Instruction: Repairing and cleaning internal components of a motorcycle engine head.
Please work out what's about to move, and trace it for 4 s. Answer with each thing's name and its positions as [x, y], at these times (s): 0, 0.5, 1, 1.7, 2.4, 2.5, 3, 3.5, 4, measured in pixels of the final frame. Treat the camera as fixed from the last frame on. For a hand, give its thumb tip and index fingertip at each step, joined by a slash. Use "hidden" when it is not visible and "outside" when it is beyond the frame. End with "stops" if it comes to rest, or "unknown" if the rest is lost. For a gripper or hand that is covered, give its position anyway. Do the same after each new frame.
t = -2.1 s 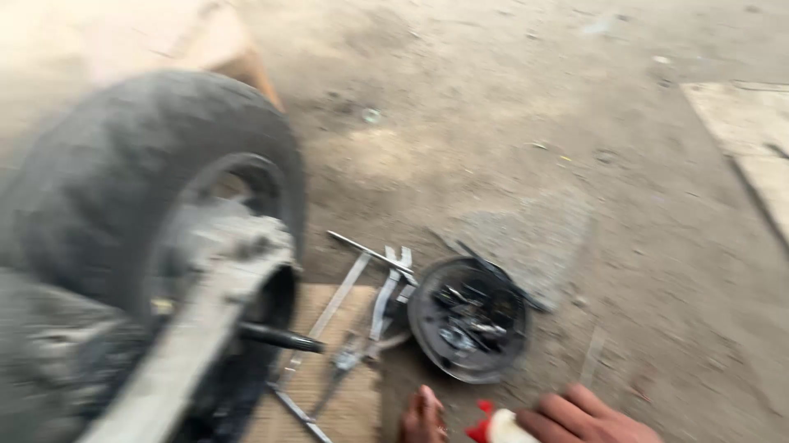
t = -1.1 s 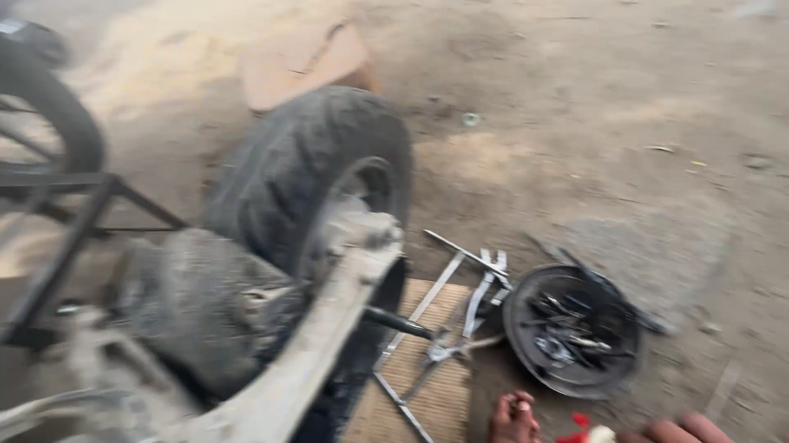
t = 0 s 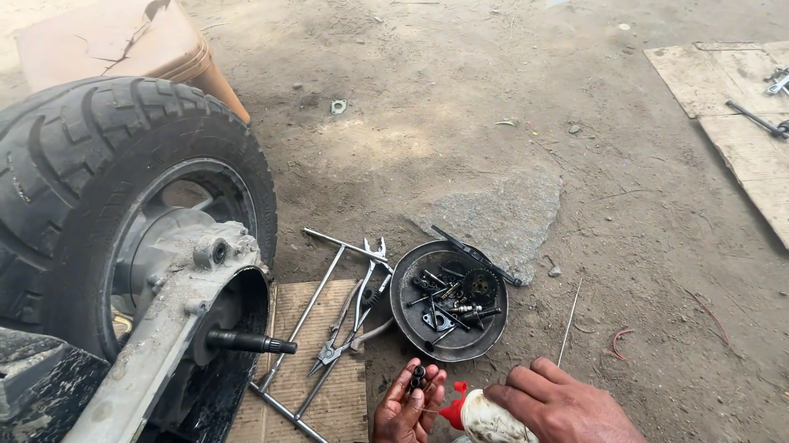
white squeeze bottle with red nozzle: [491, 420] [502, 407] [510, 388] [503, 411] [504, 411] [502, 412] [509, 419] [511, 405] [505, 410]
small dark metal rocker arm: [418, 378] [410, 380] [402, 382] [411, 402] [415, 407] [412, 399] [422, 391] [416, 381] hidden
left hand: [418, 389]/[415, 365] [410, 377]/[417, 372] [409, 374]/[415, 373] [394, 380]/[416, 390] [401, 377]/[426, 382] [393, 373]/[425, 384] [412, 373]/[414, 370] [416, 365]/[408, 371] [423, 379]/[416, 364]
right hand: [516, 431]/[493, 390] [513, 441]/[500, 383] [515, 428]/[505, 371] outside/[503, 384] outside/[499, 386] outside/[499, 389] outside/[507, 387] [518, 441]/[507, 385] outside/[504, 389]

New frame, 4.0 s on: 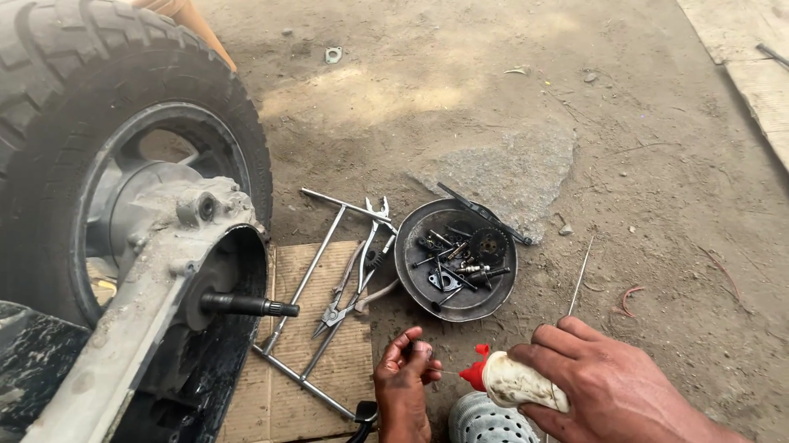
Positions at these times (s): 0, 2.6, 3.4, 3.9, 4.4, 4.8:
white squeeze bottle with red nozzle: [518, 381] [608, 288] [607, 293] [568, 306] [520, 331] [483, 389]
small dark metal rocker arm: hidden hidden hidden [395, 323] [394, 355] [393, 375]
left hand: [427, 349]/[419, 334] [423, 314]/[420, 308] [395, 249]/[402, 242] [382, 325]/[381, 307] [416, 370]/[416, 379] [403, 375]/[401, 362]
right hand: [523, 419]/[516, 359] [645, 306]/[616, 269] [638, 307]/[620, 283] [599, 319]/[575, 285] [548, 340]/[524, 311] [492, 422]/[477, 363]

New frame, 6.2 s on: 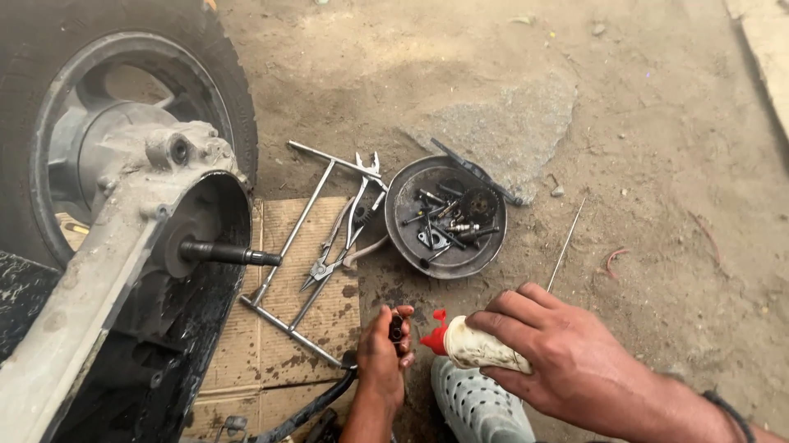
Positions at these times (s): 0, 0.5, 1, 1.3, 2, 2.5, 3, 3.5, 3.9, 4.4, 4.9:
white squeeze bottle with red nozzle: [481, 346] [480, 345] [484, 337] [487, 337] [489, 337] [498, 331] [494, 338] [498, 320] stops
small dark metal rocker arm: [396, 329] [396, 320] [396, 311] [396, 309] [394, 306] [393, 304] [402, 300] [415, 300] stops
left hand: [380, 306]/[407, 318] [382, 309]/[402, 316] [400, 314]/[406, 299] [395, 305]/[400, 305] [395, 310]/[405, 302] [386, 305]/[397, 302] [410, 308]/[401, 286] [405, 304]/[406, 292] [409, 305]/[410, 293] [422, 295]/[419, 291] [414, 293]/[401, 276]
right hand: [490, 378]/[472, 323] [488, 378]/[471, 324] [491, 370]/[476, 314] [497, 372]/[477, 315] [497, 369]/[481, 314] [502, 366]/[490, 309] [497, 371]/[483, 315] [498, 351]/[492, 296] stops

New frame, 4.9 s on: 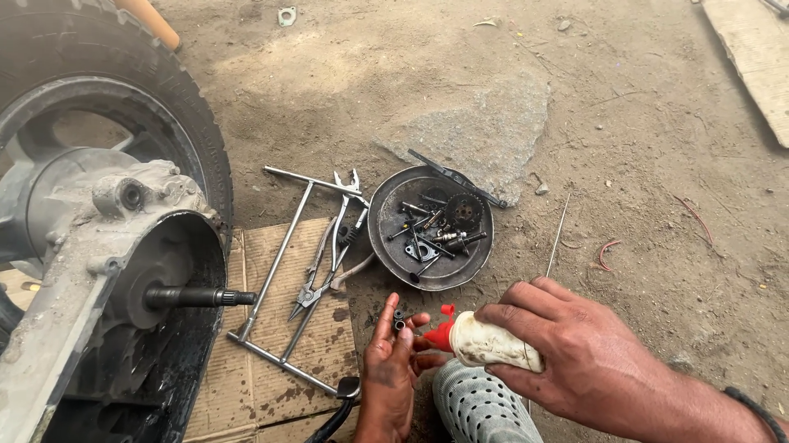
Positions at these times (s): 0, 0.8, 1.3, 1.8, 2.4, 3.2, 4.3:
white squeeze bottle with red nozzle: [488, 342] [489, 347] [488, 348] [498, 340] [495, 345] [506, 336] [503, 329]
small dark metal rocker arm: [399, 322] [403, 331] [413, 322] [405, 319] [403, 335] [415, 325] [402, 324]
left hand: [403, 315]/[389, 297] [412, 353]/[398, 305] [416, 334]/[410, 303] [404, 325]/[405, 309] [386, 324]/[405, 325] [416, 343]/[406, 310] [399, 335]/[379, 295]
right hand: [494, 373]/[482, 318] [494, 381]/[482, 323] [492, 382]/[480, 325] [503, 376]/[493, 321] [499, 379]/[487, 321] [507, 368]/[503, 319] [509, 361]/[504, 307]

